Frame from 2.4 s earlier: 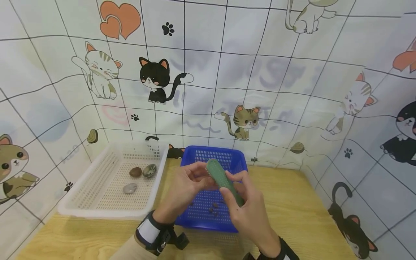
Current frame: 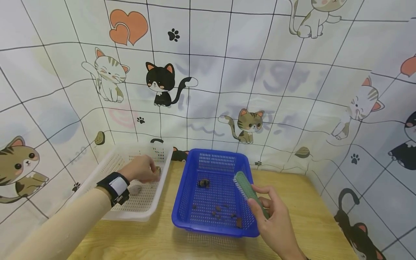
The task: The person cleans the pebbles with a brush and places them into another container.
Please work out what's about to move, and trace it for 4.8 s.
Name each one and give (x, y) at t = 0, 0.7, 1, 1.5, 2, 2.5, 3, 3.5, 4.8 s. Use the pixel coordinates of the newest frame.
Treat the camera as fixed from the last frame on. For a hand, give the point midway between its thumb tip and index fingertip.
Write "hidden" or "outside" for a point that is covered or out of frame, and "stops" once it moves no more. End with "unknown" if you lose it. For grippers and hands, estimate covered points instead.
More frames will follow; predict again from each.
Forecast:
green scrubbing brush: (251, 194) (253, 194) (254, 193) (253, 190) (256, 188) (257, 188) (256, 188) (256, 188) (249, 182)
dark striped pebble: (203, 183) (203, 183) (203, 183) (203, 183) (203, 183) hidden hidden hidden (221, 169)
left hand: (158, 180) (152, 188) (159, 167) (200, 166) (215, 179) (210, 181) (210, 183) (216, 186) (224, 170)
right hand: (253, 194) (256, 195) (256, 194) (255, 190) (258, 189) (259, 188) (259, 188) (258, 188) (252, 184)

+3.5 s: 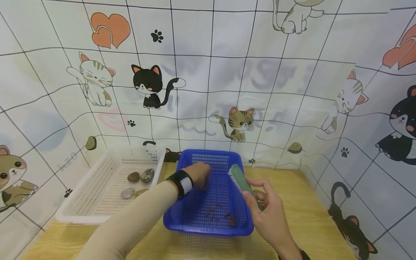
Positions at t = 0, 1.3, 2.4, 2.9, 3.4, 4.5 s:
green scrubbing brush: (245, 187) (237, 181) (222, 181) (217, 185) (222, 181) (223, 182)
dark striped pebble: hidden (209, 170) (212, 182) (209, 185) (208, 177) (209, 179)
left hand: (208, 186) (213, 170) (215, 179) (215, 179) (211, 173) (213, 177)
right hand: (247, 187) (240, 183) (224, 184) (219, 187) (226, 182) (225, 184)

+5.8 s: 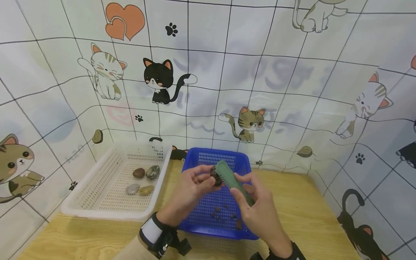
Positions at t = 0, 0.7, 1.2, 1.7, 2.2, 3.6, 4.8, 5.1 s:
green scrubbing brush: (233, 183) (247, 175) (247, 175) (245, 177) (240, 179) (234, 184) stops
left hand: (221, 174) (224, 179) (223, 179) (221, 186) (220, 183) (221, 175) (223, 183) (220, 176)
right hand: (236, 185) (250, 177) (250, 176) (248, 179) (243, 182) (236, 184) stops

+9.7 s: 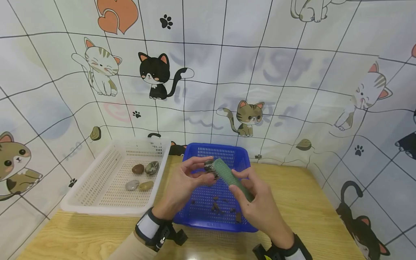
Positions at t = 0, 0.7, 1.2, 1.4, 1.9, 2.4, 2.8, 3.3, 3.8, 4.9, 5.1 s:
dark striped pebble: (210, 167) (210, 167) (216, 175) (213, 171) (219, 177) (219, 178) (214, 172) (216, 174) (216, 175) (210, 171) (219, 180)
left hand: (216, 168) (218, 168) (221, 173) (220, 169) (223, 176) (224, 175) (221, 170) (222, 172) (222, 174) (219, 170) (224, 177)

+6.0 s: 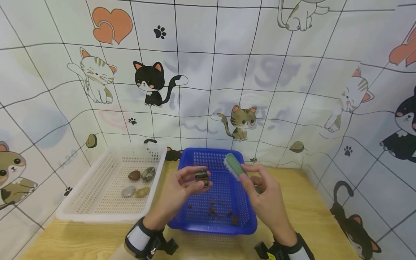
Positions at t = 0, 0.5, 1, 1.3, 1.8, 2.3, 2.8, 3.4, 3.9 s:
green scrubbing brush: (241, 174) (240, 176) (241, 177) (243, 177) (242, 179) (241, 180) (237, 182) (234, 184) (230, 179)
dark striped pebble: (202, 178) (159, 166) (132, 162) (127, 161) (124, 172) (129, 186) (129, 186) (129, 186) hidden
left hand: (207, 175) (164, 165) (136, 162) (130, 164) (124, 175) (123, 173) (134, 169) (149, 172) (161, 183)
right hand: (244, 173) (244, 175) (246, 175) (249, 175) (248, 176) (246, 178) (241, 181) (236, 185) (232, 177)

